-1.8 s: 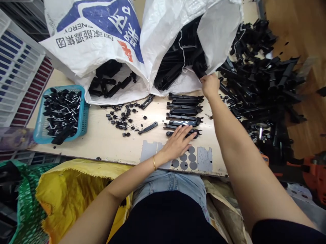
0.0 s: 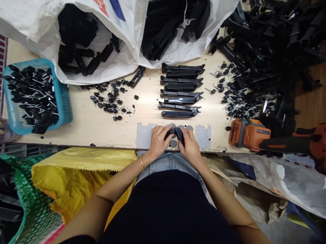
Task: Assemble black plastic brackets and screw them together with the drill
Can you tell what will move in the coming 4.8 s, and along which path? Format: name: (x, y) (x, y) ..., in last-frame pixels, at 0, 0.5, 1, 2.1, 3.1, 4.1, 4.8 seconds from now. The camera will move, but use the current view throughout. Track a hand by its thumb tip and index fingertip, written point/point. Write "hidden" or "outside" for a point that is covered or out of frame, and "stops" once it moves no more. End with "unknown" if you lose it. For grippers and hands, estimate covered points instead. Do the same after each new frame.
long black plastic channel piece: (180, 135) (179, 138) (180, 138) (181, 138) (180, 137) (169, 138) (171, 138)
short black plastic link arm: (170, 133) (171, 135) (171, 136) (171, 135) (174, 133) (157, 131) hidden
left hand: (173, 133)/(173, 126) (173, 135)/(175, 129) (173, 135)/(175, 129) (174, 136)/(176, 128) (175, 132)/(179, 122) (160, 130)/(163, 121) (172, 140)/(176, 137)
right hand: (180, 141)/(178, 127) (179, 144)/(179, 130) (179, 145)/(178, 130) (179, 144)/(179, 129) (178, 145)/(178, 127) (284, 69)/(300, 51) (227, 103)/(236, 102)

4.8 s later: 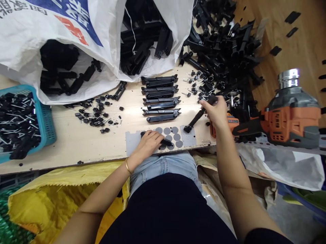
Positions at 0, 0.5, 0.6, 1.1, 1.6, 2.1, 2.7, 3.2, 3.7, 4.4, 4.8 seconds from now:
long black plastic channel piece: (159, 140) (155, 139) (155, 139) (159, 138) (165, 144) (165, 144) (165, 150) (167, 147) (171, 144) (155, 135) (157, 132)
forked black plastic arm: (200, 115) (183, 116) (184, 116) (194, 124) (181, 125) (182, 124) (175, 128) (180, 126) (185, 125) (185, 133) (185, 130)
left hand: (160, 142)/(163, 139) (161, 142)/(163, 136) (162, 140)/(162, 135) (164, 139)/(162, 136) (169, 150)/(169, 146) (169, 147)/(169, 143) (165, 154)/(165, 150) (165, 152)/(166, 145) (166, 149)/(167, 143) (160, 136)/(165, 131) (165, 136)/(171, 128)
right hand: (198, 101)/(206, 99) (183, 115)/(188, 123) (182, 117)/(186, 120) (184, 124)/(188, 123) (178, 119)/(175, 130) (177, 119)/(177, 131) (171, 124)/(169, 136) (180, 119)/(175, 131) (187, 121)/(179, 131) (181, 136)/(185, 145) (201, 103)/(197, 99)

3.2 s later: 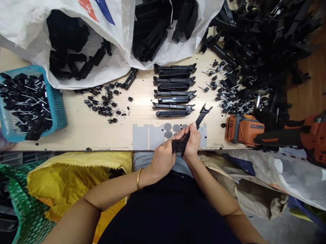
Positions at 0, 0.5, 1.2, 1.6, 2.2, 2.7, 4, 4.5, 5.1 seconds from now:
long black plastic channel piece: (175, 146) (180, 143) (163, 132) stops
forked black plastic arm: (194, 127) (201, 127) (198, 135) (198, 131) (195, 130) (195, 130) (197, 129) (199, 128) (194, 131)
screw with black knob: hidden hidden hidden (219, 98) (236, 100) (185, 126) hidden hidden hidden
left hand: (172, 151)/(174, 144) (174, 149)/(176, 142) (169, 134)/(174, 129) (174, 134)/(182, 127) (119, 95)/(121, 90) (110, 92)/(112, 93) (150, 130)/(151, 129) (152, 131)/(150, 129) (159, 142)/(148, 127)
right hand: (195, 120)/(187, 131) (204, 122)/(192, 133) (193, 138)/(195, 146) (220, 101)/(216, 97) (232, 101)/(236, 97) (188, 123)/(187, 122) (180, 132)/(176, 126) (180, 135)/(178, 124) (162, 138)/(152, 128)

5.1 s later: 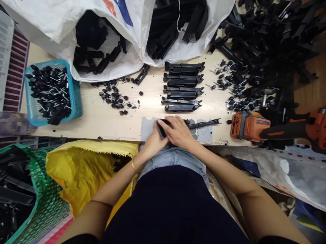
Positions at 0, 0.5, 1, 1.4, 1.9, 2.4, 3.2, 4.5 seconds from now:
long black plastic channel piece: (172, 123) (171, 123) (173, 122) (177, 125) (185, 131) (184, 130) (184, 123) (196, 139)
short black plastic link arm: (162, 131) (165, 131) (166, 130) (169, 133) hidden hidden hidden hidden
forked black plastic arm: (201, 125) (202, 130) (201, 130) (201, 131) (212, 106) (207, 108) (211, 104) (208, 138)
left hand: (167, 135)/(156, 120) (165, 134)/(155, 120) (165, 134)/(160, 119) (172, 126)/(174, 124) (188, 139)/(182, 136) (184, 137)/(181, 136) (185, 132)/(182, 108) (201, 144)/(210, 125)
right hand: (170, 130)/(161, 120) (169, 126)/(157, 118) (168, 128)/(157, 118) (196, 146)/(193, 147) (204, 105)/(197, 117) (197, 107)/(191, 118) (200, 106)/(193, 111) (210, 137)/(205, 137)

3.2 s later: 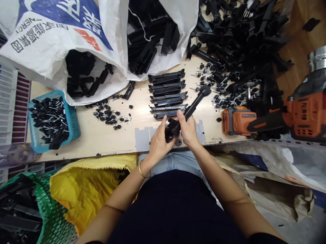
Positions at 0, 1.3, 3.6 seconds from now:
orange cordless drill: (279, 119) (279, 119) (186, 73)
long black plastic channel piece: (172, 129) (183, 143) (164, 125)
forked black plastic arm: (193, 107) (196, 139) hidden
left hand: (175, 137)/(166, 116) (187, 147)/(189, 129) (187, 87)/(178, 84)
right hand: (181, 112)/(178, 116) (198, 139)/(195, 139) (167, 74)/(165, 66)

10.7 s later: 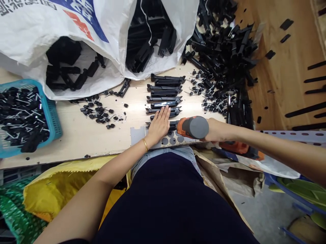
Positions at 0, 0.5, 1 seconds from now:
orange cordless drill: (210, 134) (245, 137) (266, 125)
long black plastic channel piece: (171, 127) (164, 129) (165, 129)
right hand: (200, 142)/(194, 136) (226, 139)/(224, 130) (248, 119)/(238, 114)

